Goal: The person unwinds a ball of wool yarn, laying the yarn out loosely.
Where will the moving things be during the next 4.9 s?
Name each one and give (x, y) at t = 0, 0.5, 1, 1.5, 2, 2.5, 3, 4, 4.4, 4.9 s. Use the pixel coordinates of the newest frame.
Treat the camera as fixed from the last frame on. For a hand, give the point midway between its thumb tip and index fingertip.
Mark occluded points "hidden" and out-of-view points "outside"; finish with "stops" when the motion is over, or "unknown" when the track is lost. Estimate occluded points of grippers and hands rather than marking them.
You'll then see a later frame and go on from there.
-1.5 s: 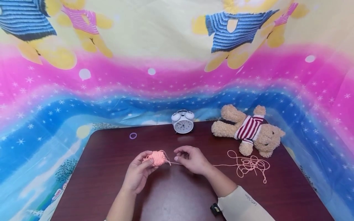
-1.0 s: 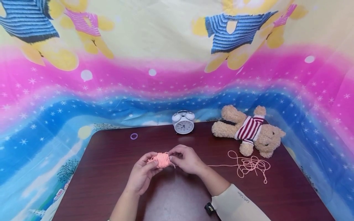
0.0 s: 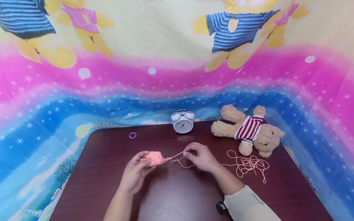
ball of peach-pink wool yarn: (154, 158) (149, 159) (146, 158) (142, 158) (138, 158) (136, 157) (128, 160) (119, 159) stops
left hand: (148, 156) (143, 156) (140, 156) (135, 156) (131, 156) (129, 155) (125, 156) (114, 155) stops
right hand: (181, 153) (192, 149) (203, 146) (214, 145) (229, 144) (237, 146) (240, 149) (262, 156) stops

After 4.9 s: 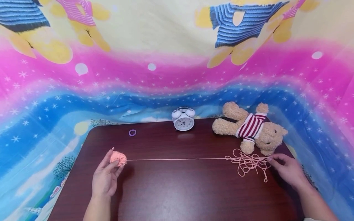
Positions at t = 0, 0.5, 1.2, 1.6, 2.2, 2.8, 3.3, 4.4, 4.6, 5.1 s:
ball of peach-pink wool yarn: (118, 159) (117, 158) (119, 156) (122, 156) (127, 155) (135, 153) (143, 152) (161, 155) stops
left hand: (113, 153) (111, 154) (111, 156) (115, 155) (124, 153) (133, 152) (138, 151) (157, 154) stops
right hand: (265, 158) (266, 159) (262, 158) (259, 154) (242, 150) (220, 150) (203, 151) (167, 163) (165, 164) (169, 163)

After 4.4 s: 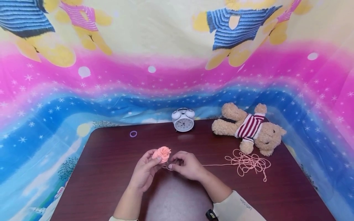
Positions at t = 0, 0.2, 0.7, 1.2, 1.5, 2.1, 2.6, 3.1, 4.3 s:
ball of peach-pink wool yarn: (161, 155) (163, 155) (161, 154) (160, 159) (159, 162) (157, 161) (152, 157) (147, 158) (135, 158)
left hand: (157, 154) (158, 154) (157, 154) (154, 154) (154, 155) (150, 155) (143, 153) (138, 154) (126, 154)
right hand: (167, 163) (165, 164) (169, 162) (176, 159) (182, 155) (189, 152) (198, 152) (211, 147) (247, 147)

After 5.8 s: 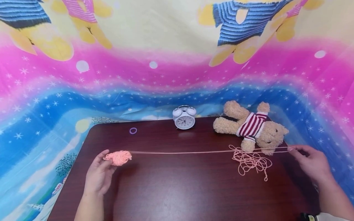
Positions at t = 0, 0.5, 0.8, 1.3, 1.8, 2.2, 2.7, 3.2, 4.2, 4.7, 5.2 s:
ball of peach-pink wool yarn: (118, 158) (110, 158) (113, 157) (119, 156) (126, 155) (132, 153) (142, 152) (151, 153) (163, 156) (159, 156) (154, 155)
left hand: (109, 153) (99, 155) (102, 154) (109, 152) (116, 151) (121, 149) (132, 148) (142, 148) (153, 150) (150, 150) (145, 150)
right hand: (285, 149) (285, 151) (276, 152) (257, 154) (245, 151) (237, 148) (216, 148) (193, 151) (168, 161) (172, 154) (182, 150)

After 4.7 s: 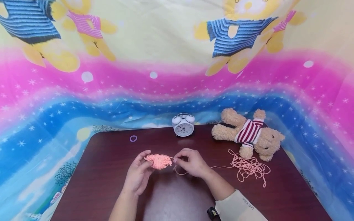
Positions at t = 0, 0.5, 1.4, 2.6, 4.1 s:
ball of peach-pink wool yarn: (159, 161) (154, 161) (147, 161) (138, 160) (122, 162)
left hand: (150, 156) (145, 156) (138, 156) (128, 156) (111, 159)
right hand: (172, 160) (181, 156) (201, 152) (231, 151) (270, 154)

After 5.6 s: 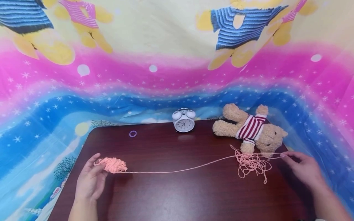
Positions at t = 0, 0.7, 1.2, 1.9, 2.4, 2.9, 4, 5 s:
ball of peach-pink wool yarn: (113, 165) (121, 164) (127, 163) (134, 160) (141, 159) (150, 159) (166, 157) (152, 158)
left hand: (101, 157) (109, 155) (115, 154) (123, 151) (129, 150) (139, 149) (155, 146) (143, 147)
right hand: (280, 155) (255, 158) (252, 154) (246, 152) (231, 151) (206, 152) (169, 171) (192, 165)

